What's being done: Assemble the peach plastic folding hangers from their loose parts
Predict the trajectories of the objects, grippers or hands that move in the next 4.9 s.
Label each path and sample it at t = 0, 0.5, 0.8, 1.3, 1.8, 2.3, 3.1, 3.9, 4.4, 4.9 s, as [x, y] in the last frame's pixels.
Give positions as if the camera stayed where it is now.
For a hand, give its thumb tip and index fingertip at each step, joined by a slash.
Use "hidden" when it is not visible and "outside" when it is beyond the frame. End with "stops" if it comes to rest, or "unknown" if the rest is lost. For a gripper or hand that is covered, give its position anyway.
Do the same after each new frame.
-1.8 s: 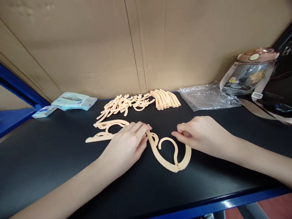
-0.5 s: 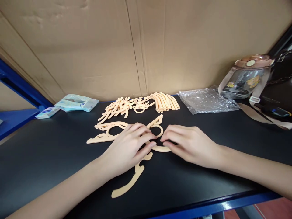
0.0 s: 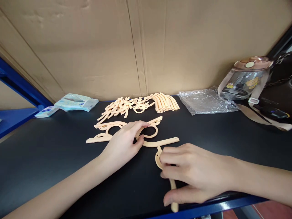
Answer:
peach folding hanger with hook: [150, 134] [149, 137] [149, 137] [148, 136] [145, 129] [144, 129] [142, 129] [149, 133] [149, 133] [159, 142]
peach notched hanger end piece: [169, 176] [186, 162] [176, 159] [182, 128] [181, 132] [177, 138] [175, 143] [183, 144] [180, 138] [178, 141]
left hand: [142, 135]/[149, 128] [146, 137]/[150, 126] [152, 139]/[151, 128] [156, 141]/[159, 131] [166, 145]/[167, 146] [166, 145]/[165, 144] [165, 146]/[162, 147] [159, 133]/[160, 129] [151, 130]/[157, 126] [156, 136]/[163, 129]
right hand: [165, 202]/[169, 181] [171, 161]/[181, 154] [175, 166]/[180, 166] [182, 131]/[184, 131] [183, 137]/[182, 137] [179, 138]/[181, 150] [178, 148]/[183, 155] [174, 149]/[182, 148] [184, 133]/[177, 141] [180, 131]/[172, 131]

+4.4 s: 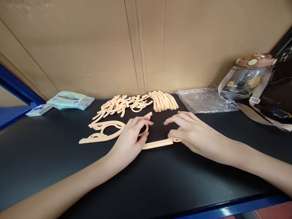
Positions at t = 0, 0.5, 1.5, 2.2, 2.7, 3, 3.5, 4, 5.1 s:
peach folding hanger with hook: [146, 134] [156, 144] [157, 142] [168, 146] [165, 146] [152, 132] [103, 126] [105, 129] [105, 129]
peach notched hanger end piece: [178, 139] [176, 142] hidden [160, 133] [158, 136] [142, 125] hidden hidden hidden
left hand: [147, 131]/[154, 127] [153, 137]/[160, 129] [145, 130]/[156, 127] [165, 157]/[165, 127] [166, 163]/[163, 123] [153, 146]/[149, 113] [102, 130]/[102, 112] [105, 135]/[105, 116] [106, 135]/[107, 116]
right hand: [183, 133]/[175, 142] [178, 132]/[169, 131] [181, 149]/[171, 153] [174, 135]/[170, 137] [168, 147]/[165, 147] [178, 125]/[173, 125] [164, 142]/[161, 143] stops

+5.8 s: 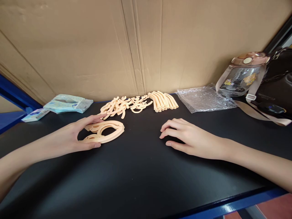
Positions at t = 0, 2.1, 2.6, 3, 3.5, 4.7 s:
pair of peach notched hanger end pieces: [107, 111] [98, 106] [154, 137] [160, 136] [161, 138] [157, 140]
left hand: [104, 139]/[104, 116] [99, 111]/[96, 109] [147, 143]/[147, 143] [151, 141]/[157, 142] [154, 143]/[162, 141] [151, 140]/[156, 137]
right hand: [168, 144]/[163, 141] [170, 145]/[163, 142] [169, 133]/[163, 113] [170, 134]/[167, 133] [172, 136]/[172, 137] [159, 102]/[164, 94]

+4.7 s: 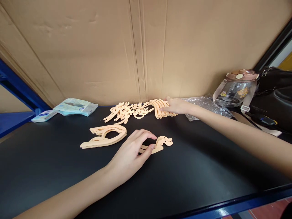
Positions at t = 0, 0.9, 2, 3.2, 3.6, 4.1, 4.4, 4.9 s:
peach curved hanger arm: hidden [169, 109] [160, 131] stops
peach curved hanger arm: hidden [171, 108] [159, 127] stops
peach curved hanger arm: hidden hidden [168, 104] [168, 104] [169, 105] [172, 104] [175, 102] [170, 103]
left hand: [153, 144]/[157, 141] [153, 144]/[156, 138] [154, 143]/[155, 131] stops
right hand: [161, 109]/[165, 102] [175, 116]/[170, 105] [169, 118]/[167, 110] [170, 116]/[166, 112] [173, 115]/[168, 111] [179, 107]/[174, 108] [184, 105]/[181, 108] [169, 116]/[166, 112]

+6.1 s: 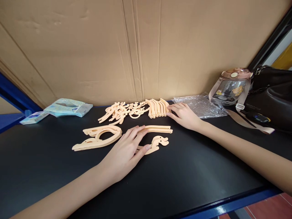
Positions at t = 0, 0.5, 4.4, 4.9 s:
peach hanger hook: hidden hidden [135, 103] [136, 123]
right hand: [168, 113]/[166, 110] [163, 118]/[160, 110] [133, 102]/[135, 104] [144, 128]/[146, 131]

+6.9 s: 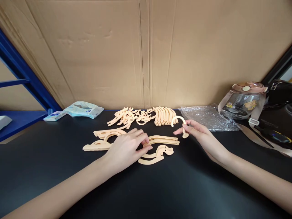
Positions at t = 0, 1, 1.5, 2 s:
peach curved hanger arm: [161, 142] [136, 158] [143, 158] [143, 154]
peach hanger hook: [181, 123] [175, 135] [172, 130] [163, 139]
left hand: [151, 146]/[145, 147] [147, 128]/[147, 136] [154, 156]/[155, 162] [158, 158]/[153, 168]
right hand: [183, 124]/[182, 129] [177, 133]/[175, 138] [175, 131]/[176, 139] [164, 141]/[164, 146]

